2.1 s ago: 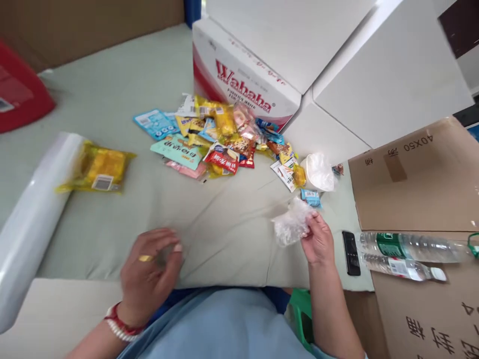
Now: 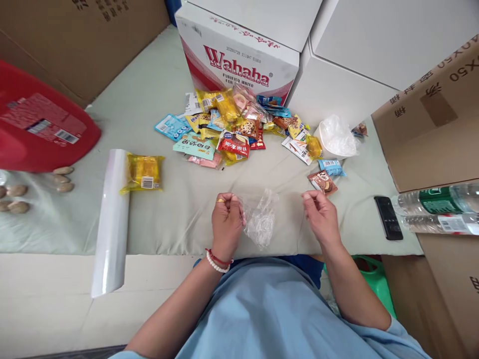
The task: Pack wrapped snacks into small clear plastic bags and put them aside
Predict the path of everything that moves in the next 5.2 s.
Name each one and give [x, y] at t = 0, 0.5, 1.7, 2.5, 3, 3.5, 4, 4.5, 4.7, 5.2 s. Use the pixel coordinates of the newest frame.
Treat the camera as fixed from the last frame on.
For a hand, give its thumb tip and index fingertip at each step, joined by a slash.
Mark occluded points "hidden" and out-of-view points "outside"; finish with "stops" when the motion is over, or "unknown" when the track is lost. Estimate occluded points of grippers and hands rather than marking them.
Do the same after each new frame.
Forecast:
clear plastic film sheet: [260, 217] [261, 210] [259, 217] [269, 207] [267, 212] [263, 205] [267, 207] [269, 210] [269, 210] [252, 223]
left hand: [239, 194]/[236, 202] [217, 190]/[214, 198] [226, 205]/[221, 198] [259, 217]/[259, 197] [248, 200]/[244, 185] [249, 208]/[243, 183] [245, 199]/[239, 176] [225, 200]/[234, 189] [234, 194]/[236, 183] [237, 199]/[229, 182]
right hand: [299, 196]/[297, 197] [300, 197]/[303, 197] [303, 189]/[306, 189] [304, 171]/[303, 171] [306, 197]/[309, 185] [280, 216]/[275, 197] [292, 271]/[278, 268] [219, 279]/[206, 265] [214, 284]/[203, 267] [206, 167]/[208, 165]

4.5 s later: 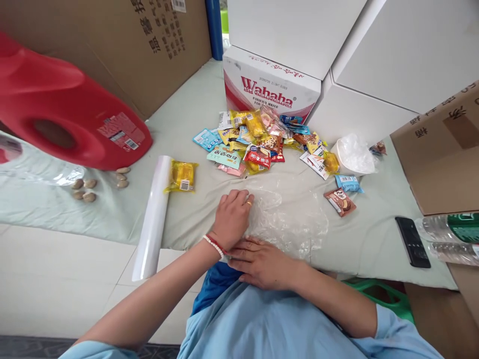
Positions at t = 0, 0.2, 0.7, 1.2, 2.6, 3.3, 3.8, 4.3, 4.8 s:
clear plastic film sheet: [286, 219] [286, 220] [270, 228] stops
mint green snack packet: [225, 157] [225, 157] [225, 156] [248, 152] [282, 219] stops
pink snack packet: [233, 170] [233, 170] [233, 170] [233, 170] [225, 167] [277, 217] [279, 216] [278, 214] [287, 215]
left hand: [247, 205]/[255, 197] [256, 201]/[257, 191] [257, 205]/[251, 189] [257, 204]/[250, 187] [251, 205]/[249, 190] [251, 204]/[249, 187] [247, 202]/[245, 188] [241, 202]/[239, 189] [237, 219]/[245, 204]
right hand: [237, 281]/[226, 266] [233, 285]/[223, 267] [235, 175]/[235, 173] [257, 155]/[256, 155] [229, 171]/[232, 167] [283, 224]/[277, 211] [278, 223]/[275, 219] [277, 228]/[269, 211] [293, 240]/[286, 220]

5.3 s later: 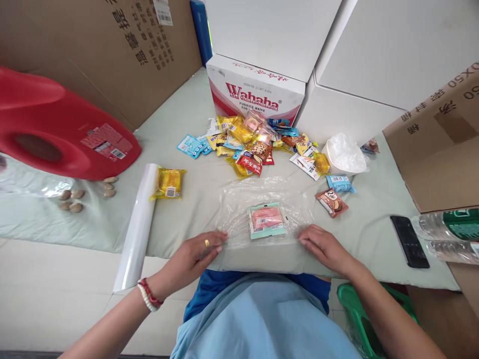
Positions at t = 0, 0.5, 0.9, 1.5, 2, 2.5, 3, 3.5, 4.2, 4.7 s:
clear plastic film sheet: [263, 212] [256, 208] [262, 204] [268, 206] [266, 219] [258, 230] [266, 229] [275, 220] [279, 219] [257, 214]
mint green snack packet: [266, 221] [266, 221] [266, 221] [266, 221] [266, 221] [266, 221] [266, 221] [264, 220] [274, 223] [257, 214]
pink snack packet: [266, 218] [266, 218] [266, 218] [266, 218] [266, 218] [266, 218] [266, 218] [267, 219] [273, 216] [258, 213]
left hand: [219, 249]/[225, 249] [215, 210]/[213, 205] [267, 216]/[269, 210] [266, 218]/[263, 226] [264, 218]/[259, 221] [234, 229]/[233, 225] [251, 225]/[244, 217] [263, 228]/[271, 228] [272, 226]/[271, 223] [264, 230]/[267, 227]
right hand: [302, 240]/[300, 244] [288, 210]/[292, 215] [287, 212]/[292, 218] [278, 193]/[277, 185] [268, 207]/[266, 211] [271, 240]/[252, 236] [270, 241]/[251, 237] [266, 241]/[255, 236] [299, 215]/[303, 213] [263, 213]/[265, 218]

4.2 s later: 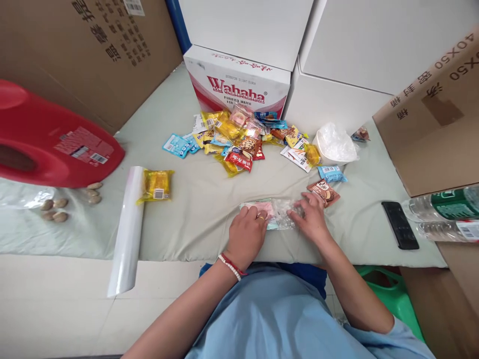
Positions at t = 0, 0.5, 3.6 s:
clear plastic film sheet: [272, 213] [250, 210] [367, 134]
mint green snack packet: [266, 217] [247, 210] [367, 134]
pink snack packet: [263, 210] [247, 210] hidden
left hand: [265, 221]/[264, 218] [257, 225]/[260, 222] [205, 218]/[208, 212]
right hand: [292, 208]/[296, 206] [255, 208]/[257, 213] unknown

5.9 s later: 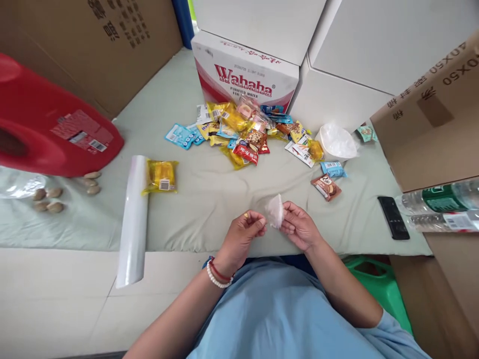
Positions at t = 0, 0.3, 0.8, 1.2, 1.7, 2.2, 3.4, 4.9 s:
clear plastic film sheet: [275, 211] [282, 209] [274, 215] [263, 213] [272, 206] [269, 209] [263, 198] [270, 189]
left hand: [269, 219]/[263, 222] [270, 213]/[266, 211] [260, 209]/[255, 213] [257, 202]/[249, 207] [262, 215]/[255, 214] [248, 210]/[241, 213] [231, 204]/[227, 210] [248, 214]/[264, 199]
right hand: [281, 211]/[282, 213] [286, 212]/[287, 210] [295, 200]/[296, 205] [280, 221]/[278, 213] [278, 211]/[280, 213] [292, 211]/[294, 211] [262, 213]/[256, 214] [257, 139]/[252, 136]

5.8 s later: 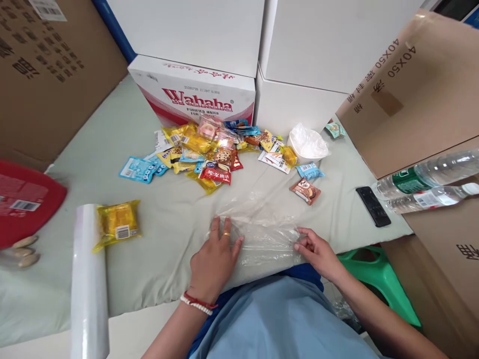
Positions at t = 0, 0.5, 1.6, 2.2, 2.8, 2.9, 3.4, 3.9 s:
clear plastic film sheet: [260, 237] [267, 231] [259, 240] [241, 236] [236, 229] [239, 226] [244, 232] [250, 235]
left hand: [238, 237]/[229, 220] [247, 250]/[238, 219] [236, 253]/[242, 236] [225, 272]/[227, 249] [200, 248]/[206, 243] [194, 244]/[197, 237] [227, 224]/[223, 208] [225, 227]/[218, 206]
right hand: [297, 240]/[297, 229] [285, 193]/[286, 193] [256, 207]/[250, 205] [201, 202]/[198, 205] [222, 225]/[214, 219] [219, 265]/[206, 249] [251, 235]/[247, 215] [283, 207]/[279, 202]

